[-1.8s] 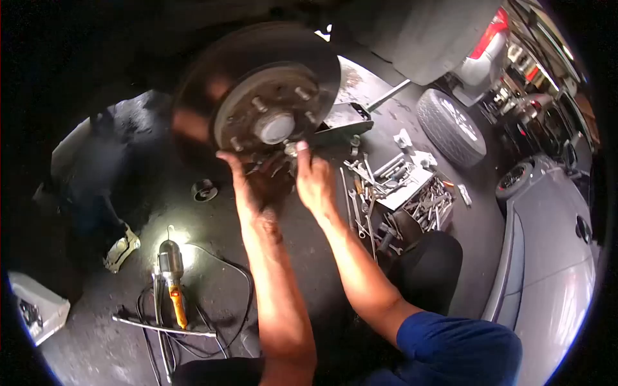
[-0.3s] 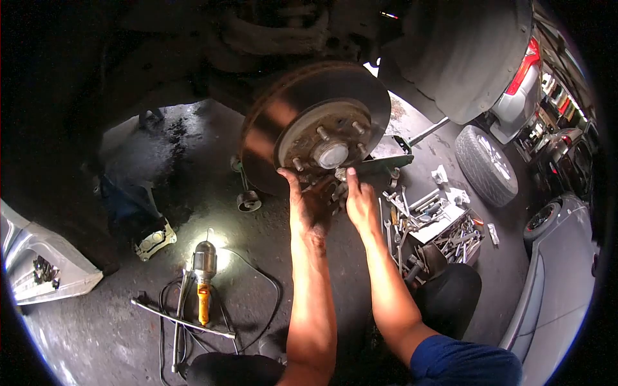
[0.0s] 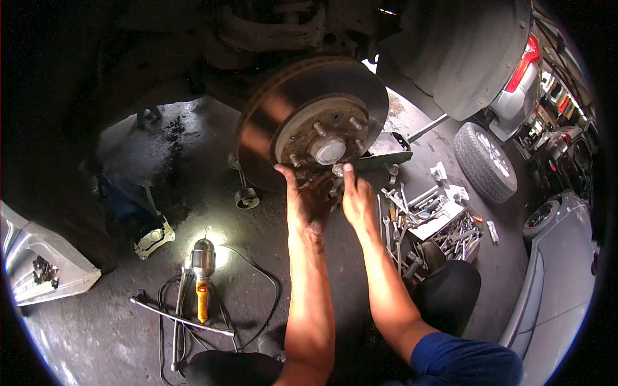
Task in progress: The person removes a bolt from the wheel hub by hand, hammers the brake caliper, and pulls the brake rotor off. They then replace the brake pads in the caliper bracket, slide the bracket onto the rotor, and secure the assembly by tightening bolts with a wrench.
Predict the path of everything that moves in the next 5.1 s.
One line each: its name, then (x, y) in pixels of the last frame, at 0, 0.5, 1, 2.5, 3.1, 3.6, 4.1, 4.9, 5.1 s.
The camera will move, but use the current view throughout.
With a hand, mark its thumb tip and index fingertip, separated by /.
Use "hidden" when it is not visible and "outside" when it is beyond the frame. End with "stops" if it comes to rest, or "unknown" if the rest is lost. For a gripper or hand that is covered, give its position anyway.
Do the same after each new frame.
ball-peen hammer: (412, 265) (412, 265) (412, 265) (414, 218) (365, 149) (359, 137) (343, 210) (354, 201) (374, 150)
left hand: (276, 169)/(316, 161) (278, 171)/(320, 163) (294, 165)/(328, 158) (335, 168)/(350, 172) (336, 170)/(349, 171) (338, 166)/(351, 175) (321, 200)/(326, 210) (320, 194)/(333, 199) (332, 174)/(352, 166)
right hand: (345, 166)/(347, 179) (349, 166)/(338, 176) (340, 165)/(332, 176) (422, 207)/(432, 205) (370, 166)/(385, 140) (364, 157)/(380, 135) (347, 225)/(354, 211) (339, 211)/(355, 190) (357, 172)/(378, 149)

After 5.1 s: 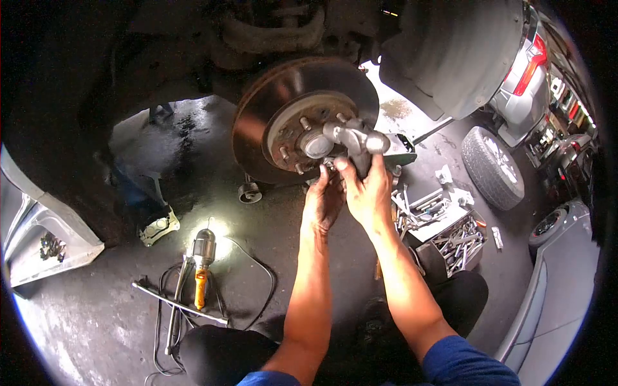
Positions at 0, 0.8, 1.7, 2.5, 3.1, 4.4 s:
brake rotor: (305, 122) (305, 122) (305, 122) (309, 120) (289, 124) (237, 158)
ball-peen hammer: (356, 143) (345, 129) (416, 264) hidden hidden hidden
left hand: (321, 167)/(342, 161) (329, 161)/(339, 179) (221, 145)/(202, 163) (270, 57)/(250, 76) (239, 56)/(247, 70) (184, 91)/(190, 95)
right hand: (337, 163)/(361, 142) (330, 139)/(351, 129) (418, 280)/(424, 272) (379, 83)/(359, 91) (371, 95)/(358, 103) (333, 128)/(336, 112)

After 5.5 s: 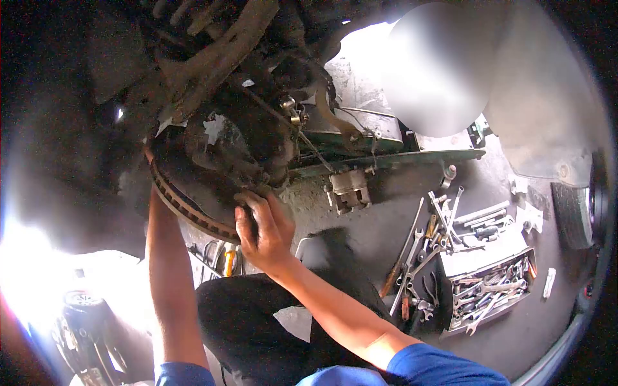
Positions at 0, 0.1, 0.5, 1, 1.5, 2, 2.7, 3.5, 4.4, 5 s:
brake rotor: (198, 198) (198, 197) (197, 194) (196, 195) (196, 195) (202, 188) (245, 168) (258, 169) (267, 157) (342, 162)
left hand: (151, 137)/(165, 128) (150, 137)/(164, 128) (148, 134)/(162, 126) (148, 138)/(162, 130) (148, 138)/(162, 130) (147, 142)/(161, 132) (144, 176)/(164, 170) (145, 197)/(158, 192) (151, 200)/(168, 176) (188, 237)/(198, 234)
right hand: (241, 211)/(245, 196) (239, 211)/(246, 195) (241, 212)/(247, 200) (241, 213)/(249, 201) (242, 214)/(250, 199) (254, 203)/(260, 196) (318, 128)/(310, 118) (195, 122)/(225, 95) (259, 81)/(265, 77) (332, 51)/(330, 49)

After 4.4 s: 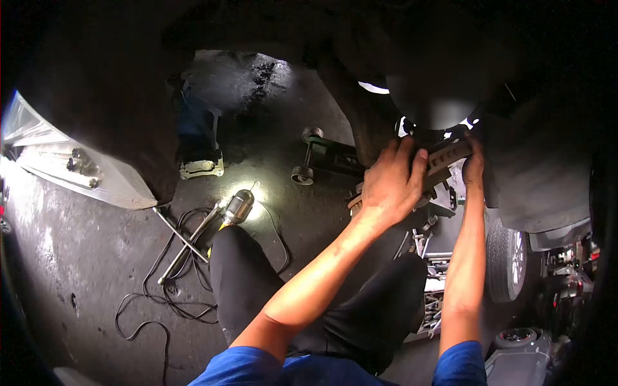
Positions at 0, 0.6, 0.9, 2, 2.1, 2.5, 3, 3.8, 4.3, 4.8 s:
brake rotor: (435, 169) (416, 187) (412, 187) (420, 190) (419, 192) (417, 198) (410, 203) (411, 190) (401, 177) (374, 205)
brake caliper bracket: (201, 167) (201, 167) (201, 167) (201, 167) (201, 167) (201, 167) (201, 167) (239, 158) (289, 216) (295, 227)
left hand: (423, 153)/(408, 138) (245, 196)/(250, 197) (209, 237)/(209, 241) (219, 264)/(215, 256) (212, 234)/(207, 227) (183, 165)/(176, 166) (186, 159)/(178, 161) (237, 152)/(235, 136) (289, 208)/(298, 186) unknown
right hand: (472, 137)/(458, 129) (477, 139)/(466, 131) (478, 135)/(468, 124) (479, 143)/(477, 124) (479, 142)/(475, 123) (471, 148)/(473, 127) (463, 124)/(448, 119) (463, 134)/(457, 117) (459, 130)/(454, 118) unknown

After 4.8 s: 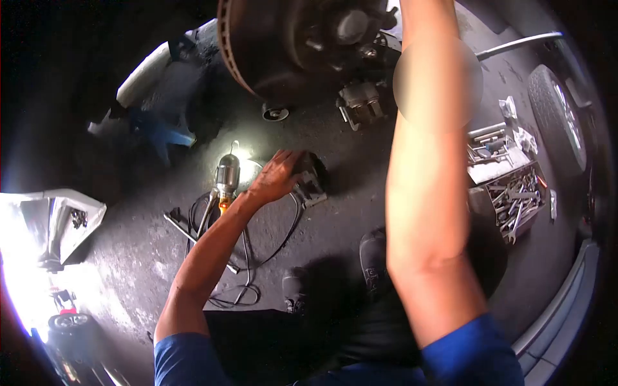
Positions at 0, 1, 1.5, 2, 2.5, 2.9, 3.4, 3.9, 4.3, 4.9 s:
brake caliper bracket: (257, 159) (299, 179) (294, 179) (294, 178) (290, 175) (290, 174) (294, 165) (299, 159) stops
dark brake pad: hidden (290, 180) (287, 180) (287, 182) (287, 176) (287, 171) (287, 166) (289, 164) (291, 162) (294, 159)

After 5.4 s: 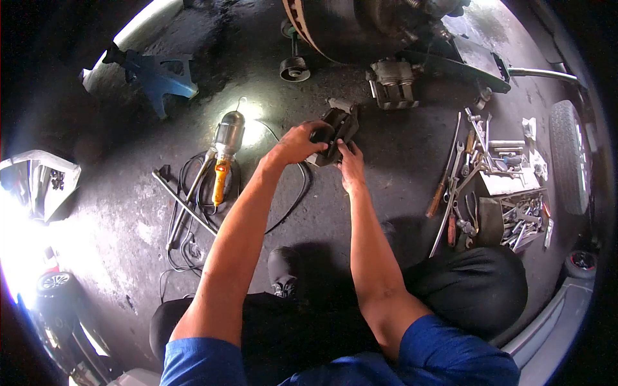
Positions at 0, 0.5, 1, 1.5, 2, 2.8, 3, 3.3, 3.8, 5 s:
dark brake pad: (322, 134) (326, 133) (328, 131) (330, 129) (330, 129) (330, 129) (332, 129) (307, 133) (329, 139) (329, 136)
left hand: (326, 146)/(327, 126) (329, 146)/(331, 136) (335, 145)/(328, 129) (337, 144)/(326, 126) (335, 147)/(323, 128) (335, 151)/(325, 136) (339, 139)/(325, 126) (314, 127)/(308, 132) (324, 148)/(320, 145) (329, 151)/(313, 147)
right hand: (340, 139)/(337, 137) (341, 139)/(337, 138) (341, 140)/(338, 138) (341, 139)/(339, 137) (339, 142)/(338, 138) (351, 130)/(344, 132) (352, 134)/(347, 136) (352, 139)/(346, 138) stops

